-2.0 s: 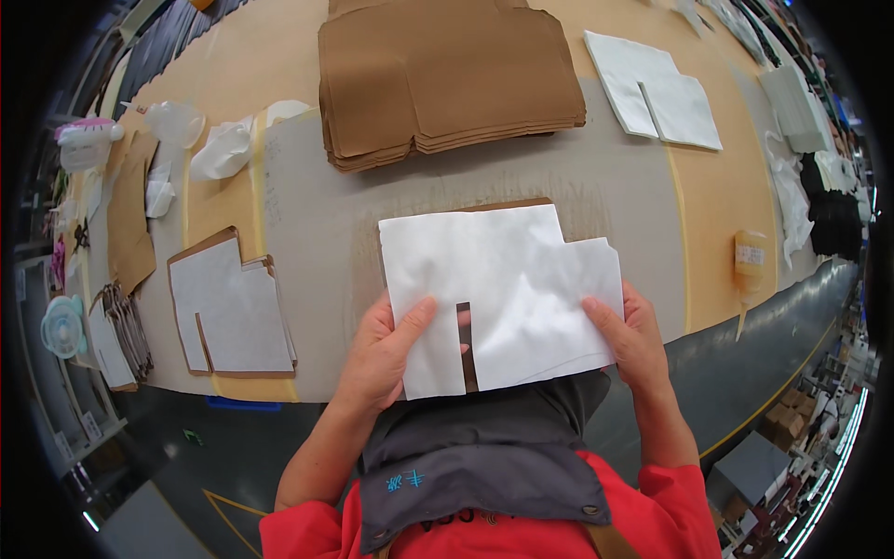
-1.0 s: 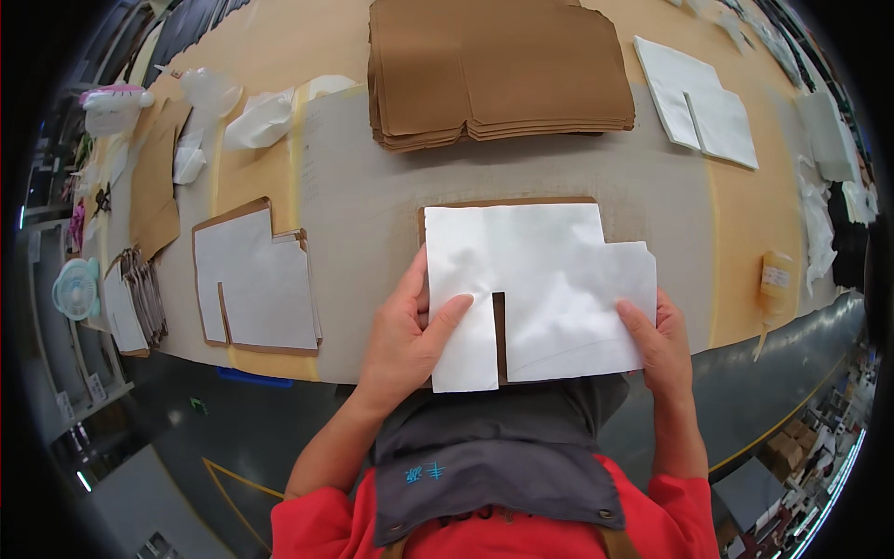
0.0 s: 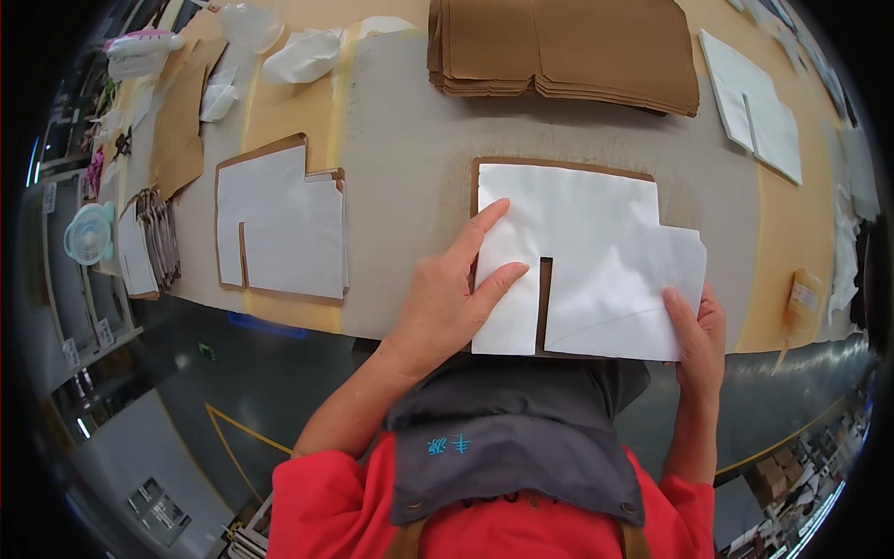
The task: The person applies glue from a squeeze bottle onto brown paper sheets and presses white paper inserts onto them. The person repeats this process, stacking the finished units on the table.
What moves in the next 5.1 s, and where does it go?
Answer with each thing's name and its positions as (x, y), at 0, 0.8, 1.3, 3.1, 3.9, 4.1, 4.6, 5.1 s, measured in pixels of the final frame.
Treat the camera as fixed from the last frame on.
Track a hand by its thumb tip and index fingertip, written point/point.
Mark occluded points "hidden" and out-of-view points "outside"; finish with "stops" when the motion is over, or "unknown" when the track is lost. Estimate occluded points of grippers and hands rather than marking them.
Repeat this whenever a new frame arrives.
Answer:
white slotted paper insert: (587, 263) (587, 264) (585, 264) (582, 237) (572, 263) stops
left hand: (510, 272)/(497, 210) (504, 295)/(489, 217) (502, 302)/(495, 220) (634, 294)/(667, 273) (657, 315)/(690, 278) (587, 282)/(626, 233) (500, 369)/(534, 308) (544, 225)/(531, 160)
right hand: (671, 286)/(664, 273) (671, 287)/(664, 272) (672, 285)/(666, 268) (662, 306)/(690, 275) (642, 366)/(660, 329) (594, 384)/(624, 320) (558, 382)/(575, 307) (562, 231)/(601, 160)

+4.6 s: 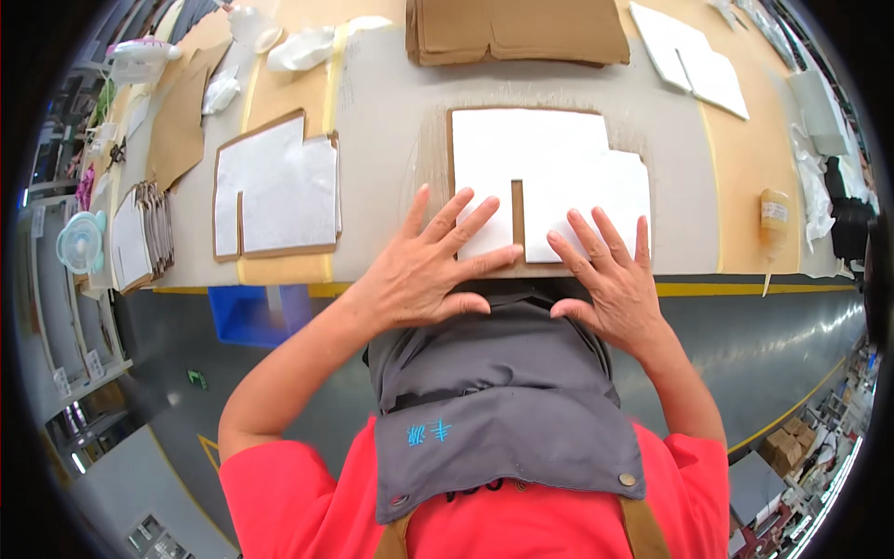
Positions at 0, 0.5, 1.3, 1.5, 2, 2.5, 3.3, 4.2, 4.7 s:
white slotted paper insert: (548, 184) (548, 184) (548, 184) (536, 188) (528, 181) (537, 167) (557, 221) (734, 190) (704, 148)
left hand: (490, 304)/(513, 236) (513, 169)/(495, 116) (441, 168)/(408, 124) (433, 167)/(419, 130) (451, 162)/(446, 128) (499, 170)/(486, 145) (489, 152)/(472, 136) (456, 127)/(457, 101) (475, 280)/(498, 253)
right hand: (549, 314)/(553, 235) (530, 173)/(556, 112) (520, 132)/(525, 117) (503, 126)/(506, 120) (517, 131)/(510, 124) (528, 150)/(521, 117) (590, 236)/(584, 221) (750, 145)/(739, 126) (630, 225)/(625, 185)

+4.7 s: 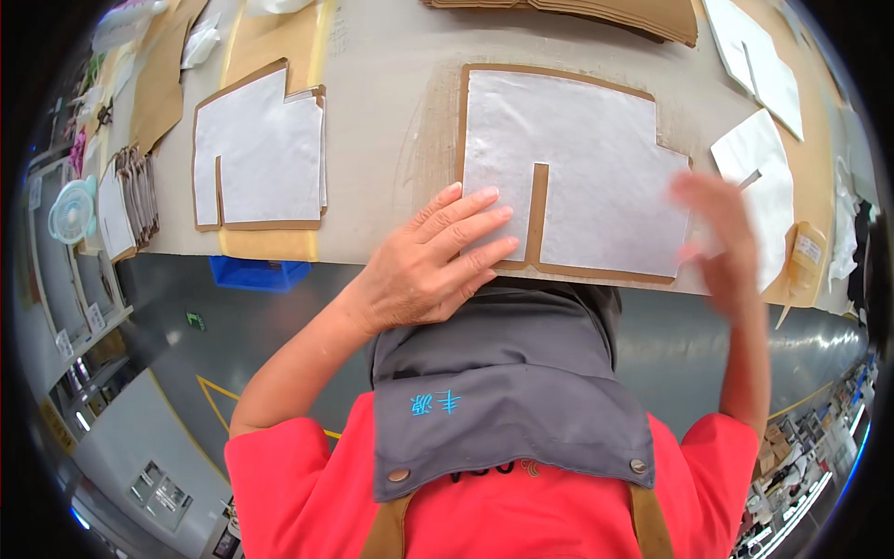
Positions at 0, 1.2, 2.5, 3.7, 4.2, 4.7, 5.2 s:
white slotted paper insert: (573, 175) (581, 169) (243, 145) stops
brown notched paper sheet: (541, 177) (549, 171) (217, 163) stops
brown notched paper sheet: (601, 8) (601, 8) (601, 8) outside outside (564, 166) (558, 166)
left hand: (481, 268)/(512, 242) (437, 278)/(447, 246) (217, 367)/(248, 214) outside unknown
right hand: (668, 237)/(674, 192) (644, 124)/(661, 116) (431, 1)/outside outside (740, 2)/outside (667, 176)/(675, 169) (809, 231)/(838, 236)

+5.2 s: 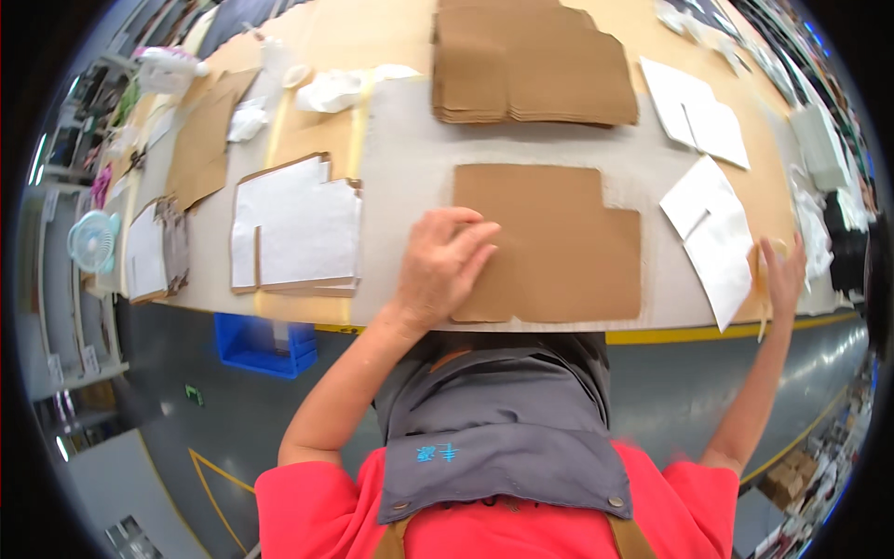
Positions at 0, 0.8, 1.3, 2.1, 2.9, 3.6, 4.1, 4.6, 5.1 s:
squeeze bottle of amber glue: (764, 266) (804, 243) (645, 224) (618, 314) (683, 227) (564, 219) (582, 229) (627, 242) (674, 236)
crumpled white tissue: (330, 92) (333, 92) (426, 174) (425, 196) (334, 97) stops
left hand: (485, 247)/(491, 225) (329, 106)/(328, 96) (409, 213)/(421, 186) (421, 218)/(421, 215) (404, 202)/(417, 171) (473, 275)/(472, 248) (473, 276)/(474, 248) (467, 285)/(470, 260) (459, 286)/(463, 263)
right hand: (767, 242)/(795, 232) (821, 270)/(800, 234) (679, 265)/(645, 183) (565, 362)/(635, 252) (717, 262)/(703, 202) (514, 285)/(583, 181) (535, 294)/(600, 198) (580, 301)/(655, 219) (642, 273)/(717, 219)

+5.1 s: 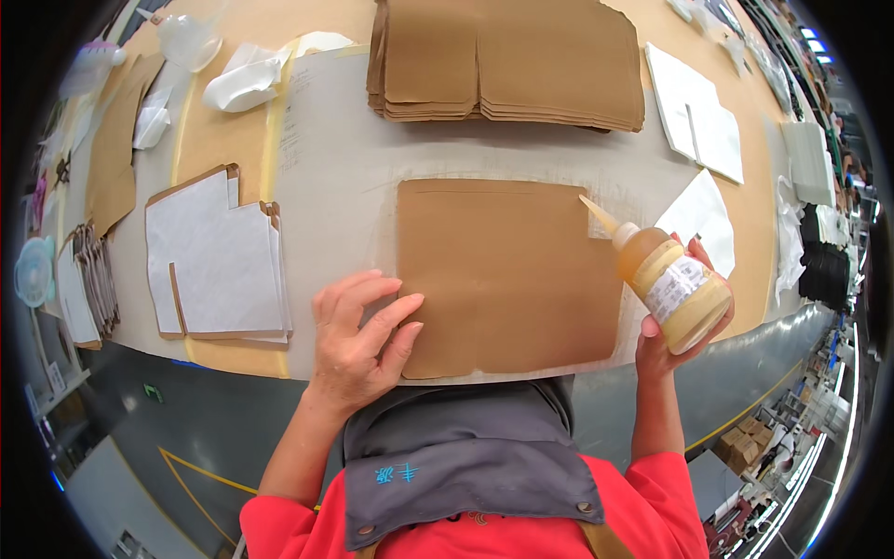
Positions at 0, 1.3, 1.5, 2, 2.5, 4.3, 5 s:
squeeze bottle of amber glue: (670, 284) (701, 316) (698, 333) (689, 377) (681, 384) (585, 349) (625, 333)
left hand: (410, 325)/(414, 302) (397, 316)/(405, 296) (396, 313)/(403, 294) (401, 307)/(405, 290) (398, 305)/(404, 286) (412, 315)/(413, 295) (413, 313)/(410, 298)
right hand: (630, 335)/(720, 271) (698, 354)/(738, 306) (698, 369)/(736, 318) (687, 412)/(726, 363) (690, 414)/(703, 374) (536, 412)/(653, 314) (620, 386)/(679, 295)

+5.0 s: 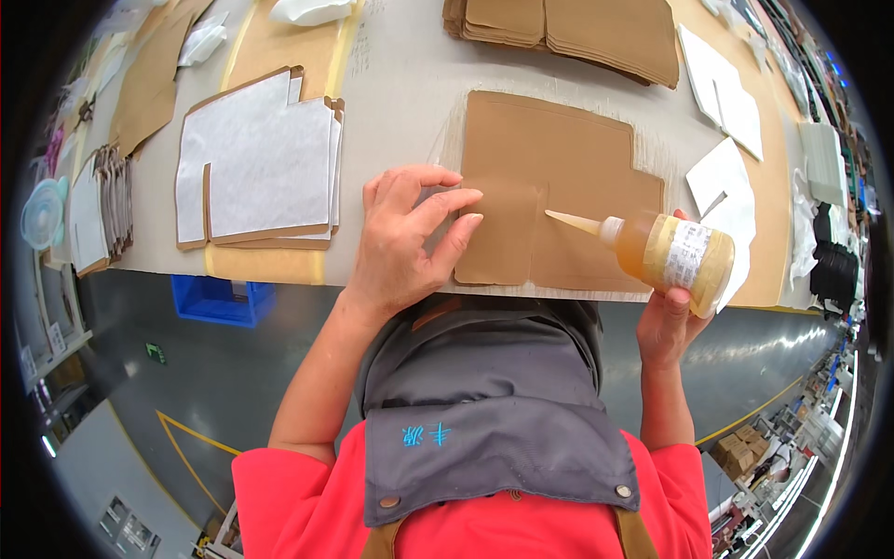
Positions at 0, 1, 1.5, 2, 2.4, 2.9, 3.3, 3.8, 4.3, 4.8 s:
squeeze bottle of amber glue: (672, 253) (714, 268) (663, 217) (656, 260) (644, 282) (649, 225) (626, 99) (623, 134) (615, 200) (612, 273)
left hand: (469, 220)/(469, 201) (464, 215)/(467, 197) (467, 217)/(473, 197) (464, 210)/(469, 194) (463, 210)/(469, 192) (449, 199)/(452, 179) (452, 205)/(455, 185) (451, 204)/(456, 186) (443, 196)/(451, 178) (445, 192)/(453, 178)
right hand: (675, 294)/(715, 229) (750, 304)/(727, 247) (691, 245)/(682, 190) (682, 294)/(687, 222) (662, 322)/(674, 241) (700, 245)/(655, 192) (663, 103)/(632, 80) (660, 140)/(625, 114) (652, 219)/(633, 160) (622, 334)/(652, 207)

